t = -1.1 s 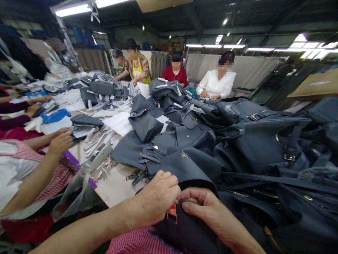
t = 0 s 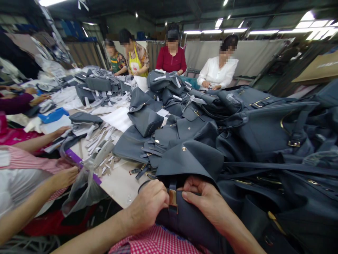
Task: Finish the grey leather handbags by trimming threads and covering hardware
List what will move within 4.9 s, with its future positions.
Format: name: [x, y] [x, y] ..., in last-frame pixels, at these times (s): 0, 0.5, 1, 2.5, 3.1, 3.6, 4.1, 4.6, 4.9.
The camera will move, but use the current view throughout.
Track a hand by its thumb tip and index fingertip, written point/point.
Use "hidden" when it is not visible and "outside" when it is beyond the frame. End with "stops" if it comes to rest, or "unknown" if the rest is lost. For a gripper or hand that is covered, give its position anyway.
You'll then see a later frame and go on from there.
grey leather handbag: [185, 198] [184, 199] [185, 199] [188, 195] [189, 196] [188, 196] [186, 193] [191, 189] [198, 176]
left hand: [165, 197]/[165, 206] [174, 200]/[177, 204] [176, 199]/[174, 207] [176, 204]/[169, 209] [179, 201]/[173, 202] [172, 210]/[170, 218] [116, 186]/[125, 177] [162, 203]/[161, 211] [163, 176]/[157, 190]
right hand: [183, 194]/[186, 193] [182, 202]/[184, 200] [183, 202]/[185, 202] [186, 197]/[191, 196] [187, 195]/[192, 194] [187, 195]/[192, 193] [188, 201]/[184, 188] [199, 179]/[198, 166] [213, 150]/[217, 144]

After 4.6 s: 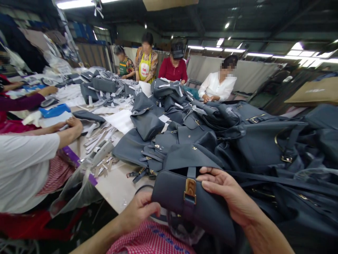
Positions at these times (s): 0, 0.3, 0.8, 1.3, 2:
grey leather handbag: [193, 194] [201, 181] [169, 174] [164, 177] [158, 180]
left hand: [163, 207]/[161, 214] [169, 178]/[161, 192] [180, 194]/[187, 196] unknown
right hand: [202, 184]/[200, 173] [216, 158]/[219, 154] unknown

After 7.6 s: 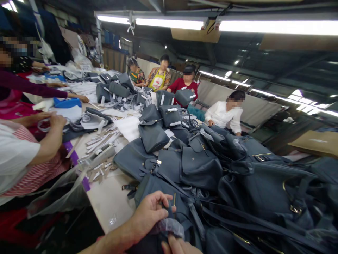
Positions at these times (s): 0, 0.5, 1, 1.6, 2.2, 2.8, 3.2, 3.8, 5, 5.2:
grey leather handbag: [164, 210] [164, 219] [162, 219] [159, 218] [158, 216] [159, 215] stops
left hand: [170, 214]/[166, 207] [158, 242]/[164, 253] [162, 228]/[160, 228] [150, 231]/[144, 228] [148, 228]/[145, 235] [149, 225]/[145, 213] outside/[138, 242] [147, 247]/[154, 238] [157, 241]/[158, 235] [162, 233]/[157, 228]

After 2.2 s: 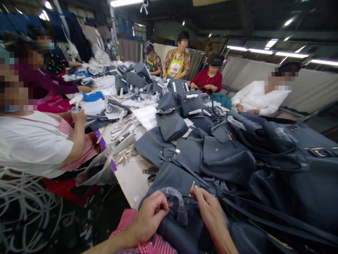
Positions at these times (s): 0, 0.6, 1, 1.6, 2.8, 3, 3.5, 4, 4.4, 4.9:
left hand: [168, 210]/[165, 215] [168, 207]/[165, 196] [154, 233]/[158, 220] [167, 226]/[174, 220] [177, 223]/[178, 218] [183, 217]/[177, 211] [180, 220]/[178, 218] [180, 222]/[181, 219] [178, 222]/[174, 212] [172, 217]/[170, 222]
right hand: [190, 187]/[189, 200] [178, 181]/[175, 180] [171, 204]/[165, 203] [172, 208]/[171, 199] [183, 222]/[185, 218] [181, 220]/[186, 216] [184, 215]/[187, 212] [183, 216]/[185, 213] [182, 214]/[187, 213] [180, 214]/[189, 222]

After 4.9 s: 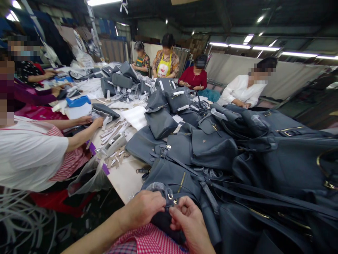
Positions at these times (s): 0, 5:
right hand: [170, 204]/[179, 210] outside

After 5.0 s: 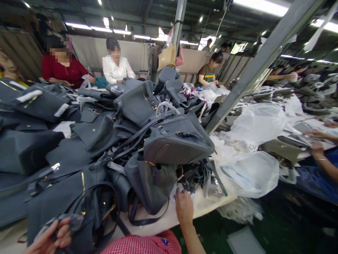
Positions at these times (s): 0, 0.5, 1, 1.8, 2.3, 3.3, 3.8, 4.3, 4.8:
grey leather handbag: hidden hidden [69, 211] [54, 231] [46, 239] [42, 239] stops
white tissue paper sheet: [176, 193] [176, 193] [149, 215] outside outside outside outside outside outside

